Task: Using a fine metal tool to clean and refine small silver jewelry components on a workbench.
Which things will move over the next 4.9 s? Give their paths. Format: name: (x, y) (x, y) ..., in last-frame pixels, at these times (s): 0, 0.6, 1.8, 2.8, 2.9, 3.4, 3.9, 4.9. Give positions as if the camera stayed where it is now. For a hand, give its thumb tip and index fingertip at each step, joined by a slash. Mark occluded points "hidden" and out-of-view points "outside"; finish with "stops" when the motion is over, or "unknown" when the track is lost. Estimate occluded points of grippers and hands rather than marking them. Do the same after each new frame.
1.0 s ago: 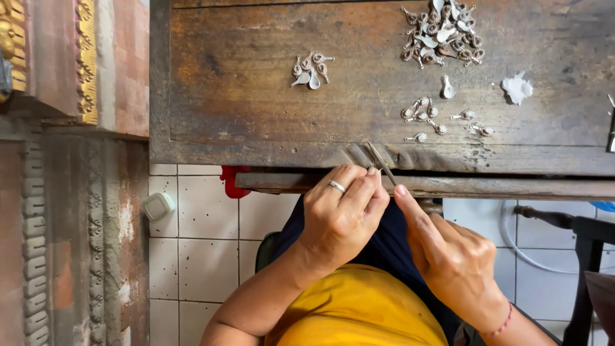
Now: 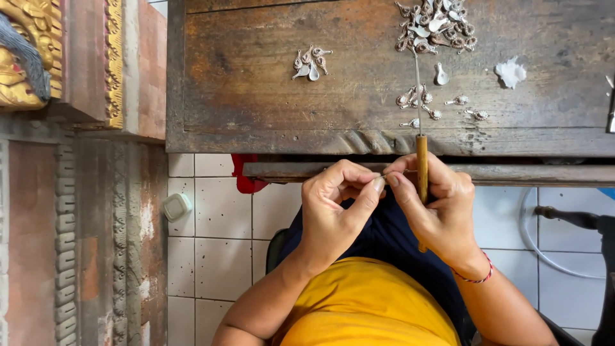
metal file with wooden handle: (421, 140) (402, 190) (407, 187) (425, 147) (409, 144) (400, 148) (394, 183) (386, 179)
small silver jewelry piece: (382, 176) (376, 152) (377, 150) (389, 172) (386, 176) (373, 159) (377, 156) (381, 154)
left hand: (381, 180)/(378, 180) (374, 160)/(377, 161) (368, 161)/(371, 179) (383, 176)/(382, 180) (380, 180)/(382, 184) (372, 164)/(369, 172) stops
right hand: (390, 172)/(388, 174) (418, 216)/(411, 185) (445, 214)/(415, 196) (404, 177)/(403, 158) (395, 177)/(397, 177) (407, 186)/(427, 135) (410, 219)/(402, 193) (401, 216)/(396, 187)

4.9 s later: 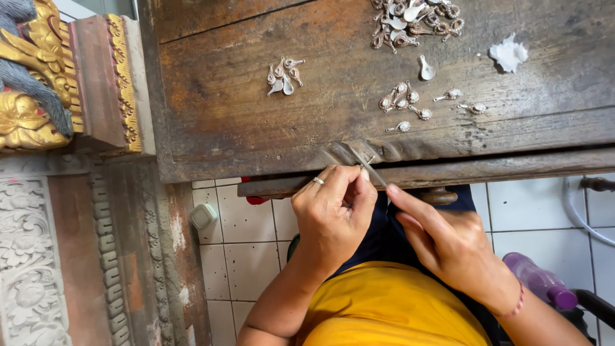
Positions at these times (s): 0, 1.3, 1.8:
metal file with wooden handle: (383, 184) (400, 166) (388, 163)
small silver jewelry piece: (365, 164) (367, 169) (365, 182)
left hand: (358, 173)/(360, 183) (364, 175)/(361, 186) (363, 188)/(367, 195)
right hand: (404, 221)/(394, 192) (389, 203)/(405, 154) (377, 188)/(371, 184)

